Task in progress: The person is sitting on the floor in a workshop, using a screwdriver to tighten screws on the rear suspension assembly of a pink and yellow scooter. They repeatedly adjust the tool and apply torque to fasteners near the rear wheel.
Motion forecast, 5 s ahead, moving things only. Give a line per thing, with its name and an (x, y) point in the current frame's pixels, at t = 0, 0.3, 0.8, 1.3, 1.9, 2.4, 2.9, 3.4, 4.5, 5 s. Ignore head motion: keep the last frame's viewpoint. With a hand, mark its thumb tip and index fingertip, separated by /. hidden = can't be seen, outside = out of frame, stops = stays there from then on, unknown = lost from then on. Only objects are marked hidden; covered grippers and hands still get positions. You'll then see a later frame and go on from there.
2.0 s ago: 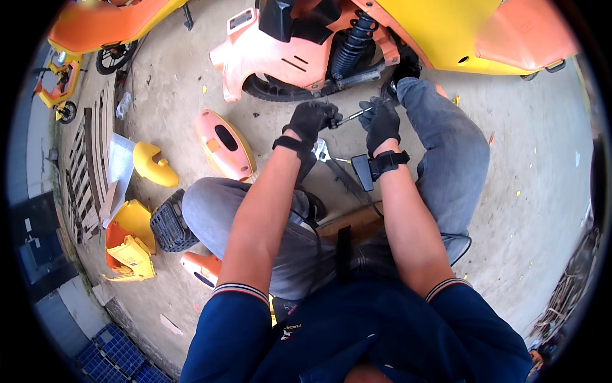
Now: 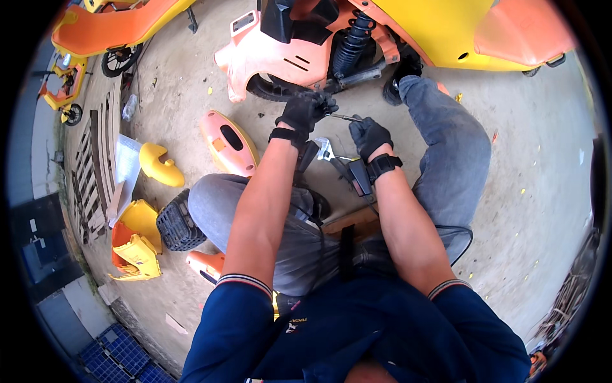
small silver wrench: (344, 118) (336, 123) (334, 121) (348, 112) (336, 123) (333, 122) (333, 121) (349, 113) (333, 123) (328, 123)
right hand: (358, 120)/(359, 122) (339, 132)/(345, 140) (341, 130)/(346, 134) (362, 109)/(358, 112) (340, 133)/(347, 142) (336, 133)/(340, 144) (336, 131)/(343, 137) (366, 109)/(362, 109) (342, 132)/(350, 138) (330, 135)/(333, 144)

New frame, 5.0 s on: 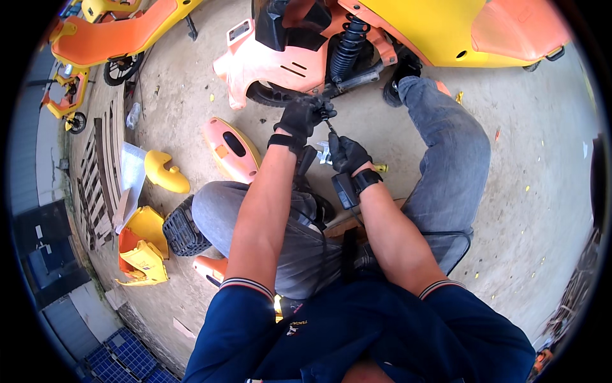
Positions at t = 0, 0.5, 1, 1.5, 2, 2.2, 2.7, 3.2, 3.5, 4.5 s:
small silver wrench: (330, 126) (342, 122) (341, 123) (339, 125) (330, 128) (328, 130) (335, 128) (343, 127) (336, 125) hidden
left hand: (322, 105)/(326, 100) (326, 108)/(329, 101) (321, 114)/(325, 109) (326, 116)/(330, 105) (324, 115)/(330, 104) (323, 109)/(328, 101) (317, 105)/(320, 100) (324, 111)/(328, 102) (326, 112)/(331, 105) (317, 116)/(320, 111)
right hand: (332, 138)/(336, 148) (353, 125)/(353, 129) (308, 103)/(303, 95) (350, 133)/(356, 135) (331, 139)/(336, 150) (323, 143)/(328, 149) (292, 115)/(288, 109) (357, 130)/(361, 133) (338, 137)/(345, 147) (302, 108)/(298, 99)

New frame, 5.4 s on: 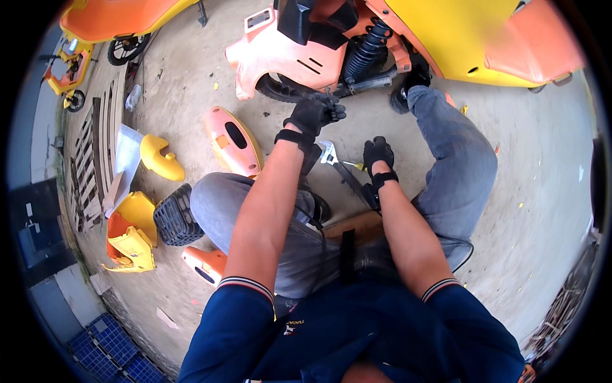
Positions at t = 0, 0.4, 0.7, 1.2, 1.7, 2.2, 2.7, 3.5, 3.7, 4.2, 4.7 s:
black and silver socket driver: hidden (334, 111) (336, 105) (332, 107) (340, 104) (342, 112) (369, 74) (387, 91) (386, 84) (384, 94) (383, 98)
small metal bolt: hidden hidden hidden hidden hidden hidden (343, 92) (355, 97) (355, 98) stops
left hand: (330, 100)/(333, 99) (332, 98)/(337, 100) (333, 99)/(338, 101) (328, 96)/(330, 96) (323, 91)/(327, 90) (332, 106)/(332, 99) (329, 100)/(338, 89) (340, 108)/(349, 91) (342, 110)/(349, 92) (343, 115)/(350, 95) (343, 110)/(350, 101)
right hand: (368, 137)/(375, 139) (342, 110)/(329, 112) (333, 115)/(336, 115) (342, 117)/(338, 119) (344, 111)/(343, 110) (357, 114)/(353, 115) (394, 76)/(377, 75) (373, 103)/(367, 93) (374, 96)/(368, 88) (366, 113)/(364, 96) (365, 114)/(364, 101)

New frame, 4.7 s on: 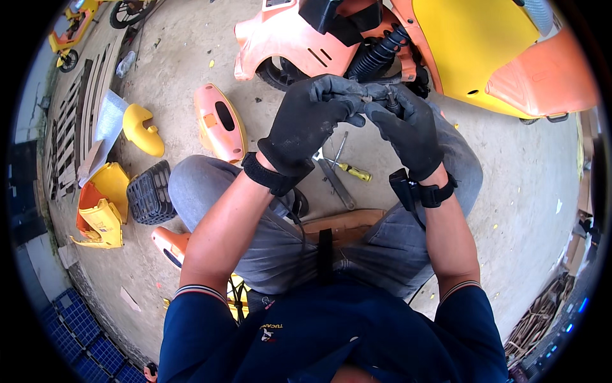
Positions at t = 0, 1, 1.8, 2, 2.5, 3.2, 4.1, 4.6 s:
black and silver socket driver: (392, 101) (392, 100) (371, 99) (399, 88) (380, 96) (369, 117) (352, 133) (351, 134)
left hand: (353, 105)/(361, 97) (352, 106)/(360, 101) (381, 160)/(376, 164) (381, 159)/(378, 162) (378, 152)/(373, 153) (348, 123)/(344, 124) (305, 56)/(315, 59) (309, 62)/(315, 61)
right hand: (372, 112)/(372, 100) (372, 113)/(371, 94) (362, 104)/(363, 87) (384, 89)/(383, 78) (377, 102)/(374, 96) (368, 123)/(368, 119) (356, 138)/(357, 131) (357, 138)/(357, 133)

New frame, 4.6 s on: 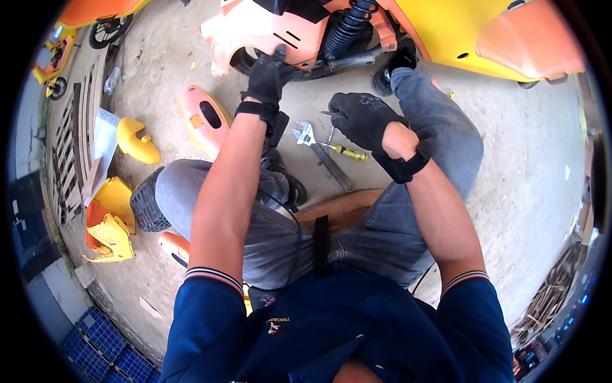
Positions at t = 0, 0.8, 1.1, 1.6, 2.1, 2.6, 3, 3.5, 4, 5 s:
black and silver socket driver: (333, 114) (334, 114) (333, 115) hidden hidden hidden hidden (341, 66) (333, 73) (326, 45)
pink scooter rear fender: (262, 29) (265, 29) (264, 30) (263, 29) (260, 24) (237, 42) (258, 19) (267, 22) (264, 30) (265, 31)
left hand: (281, 47)/(289, 46) (310, 75)/(307, 68) (311, 78)/(308, 65) (318, 70)/(313, 60) (326, 72)/(314, 66) (307, 80)/(293, 72) (320, 69)/(321, 62) (316, 70)/(303, 63) (313, 72)/(306, 65) (313, 73)/(307, 67)
right hand: (339, 117)/(340, 112) (340, 119)/(340, 112) (340, 118)/(341, 112) (348, 98)/(346, 94) (362, 75)/(361, 72) (344, 59)/(341, 56) (348, 76)/(332, 65) (329, 73)/(335, 70) (327, 78)/(330, 77) (313, 45)/(323, 42)

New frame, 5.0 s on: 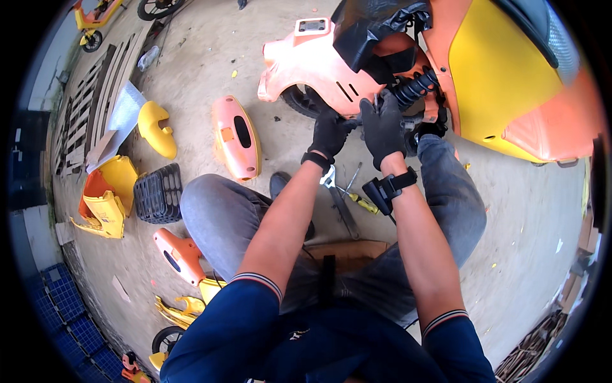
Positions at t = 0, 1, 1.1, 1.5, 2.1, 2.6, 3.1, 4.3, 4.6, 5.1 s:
right hand: (366, 101)/(374, 99) (328, 114)/(327, 107) (327, 111)/(325, 103) (324, 107)/(324, 105) (322, 108)/(320, 103) (422, 121)/(429, 122) (422, 104)/(434, 97) (425, 98)/(428, 98) (426, 95)/(429, 96) (422, 110)/(432, 106)

